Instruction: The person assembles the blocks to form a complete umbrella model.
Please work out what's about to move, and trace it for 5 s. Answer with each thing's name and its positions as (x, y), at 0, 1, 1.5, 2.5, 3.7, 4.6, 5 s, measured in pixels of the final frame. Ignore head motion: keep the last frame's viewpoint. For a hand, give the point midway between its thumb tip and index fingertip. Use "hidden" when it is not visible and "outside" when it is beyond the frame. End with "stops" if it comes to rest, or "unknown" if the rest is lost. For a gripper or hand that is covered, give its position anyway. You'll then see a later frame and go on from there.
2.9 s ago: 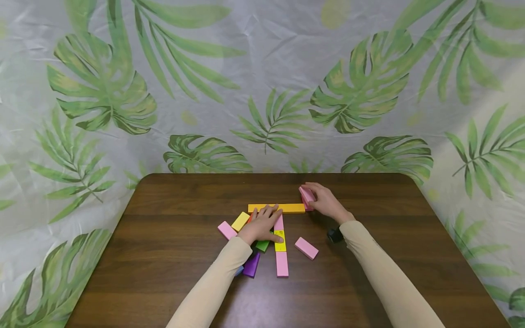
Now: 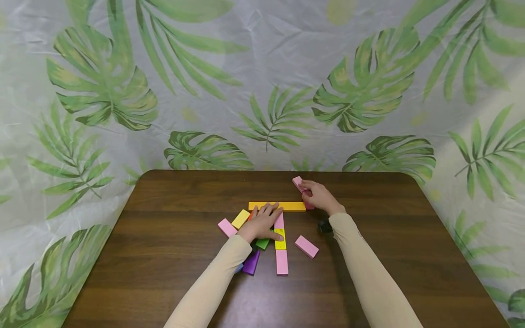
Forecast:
light pink rectangular block: (307, 246) (307, 246) (307, 246) (307, 246) (306, 246) (307, 241) (309, 227)
right hand: (304, 190) (304, 192) (307, 191) (309, 203) (304, 241) (307, 239) (310, 226)

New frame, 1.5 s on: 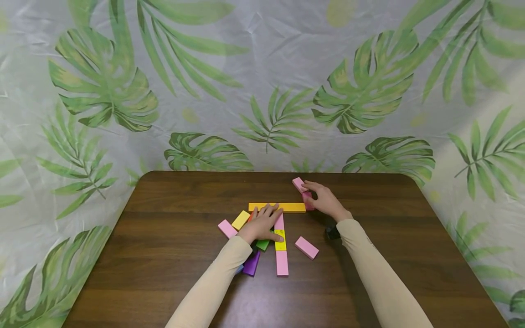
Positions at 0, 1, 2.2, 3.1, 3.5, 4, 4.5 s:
light pink rectangular block: (307, 247) (307, 247) (306, 247) (307, 242) (309, 228) (306, 215) (302, 201)
right hand: (306, 191) (309, 204) (304, 242) (307, 239) (310, 227) (307, 213) (303, 201)

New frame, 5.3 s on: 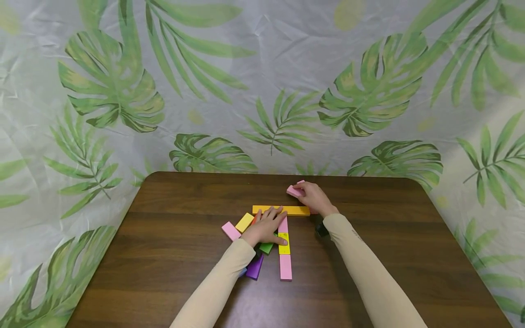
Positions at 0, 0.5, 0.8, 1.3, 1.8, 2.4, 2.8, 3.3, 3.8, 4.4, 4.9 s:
light pink rectangular block: (295, 192) (291, 193) (289, 193) (289, 194) (288, 189) (287, 184) (287, 182) stops

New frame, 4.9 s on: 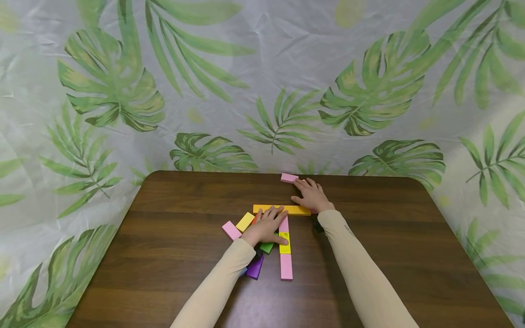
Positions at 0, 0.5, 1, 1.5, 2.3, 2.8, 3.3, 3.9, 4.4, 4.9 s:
pale yellow rectangular block: (245, 222) (245, 222) (245, 222) (245, 222) (246, 222) (246, 222) (246, 222) (242, 219) (242, 212) (255, 199)
right hand: (296, 189) (301, 186) (308, 193) (306, 205) (291, 221) (283, 227) (284, 227) unknown

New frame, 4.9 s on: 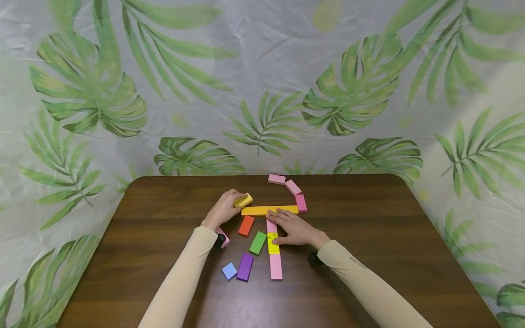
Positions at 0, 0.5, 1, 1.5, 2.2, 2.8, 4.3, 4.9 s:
pale yellow rectangular block: (243, 200) (252, 194) (254, 193) (254, 193) (257, 186) (257, 181) hidden (260, 178)
left hand: (248, 201) (255, 194) (257, 193) (258, 199) (263, 195) (264, 191) unknown

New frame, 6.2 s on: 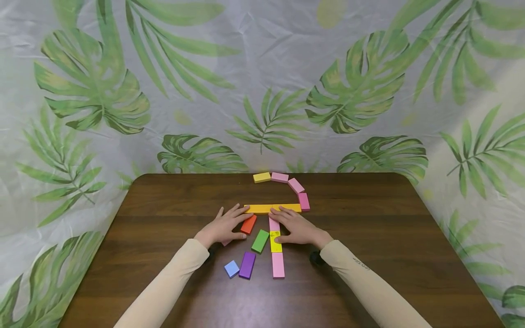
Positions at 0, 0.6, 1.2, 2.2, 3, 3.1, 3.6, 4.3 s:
red-orange rectangular block: (249, 224) (240, 227) (238, 227) (236, 205) (237, 200) (238, 200) (239, 195) (242, 188)
left hand: (254, 224) (247, 226) (248, 226) (245, 205) (244, 204) (244, 205) (245, 205) (249, 196)

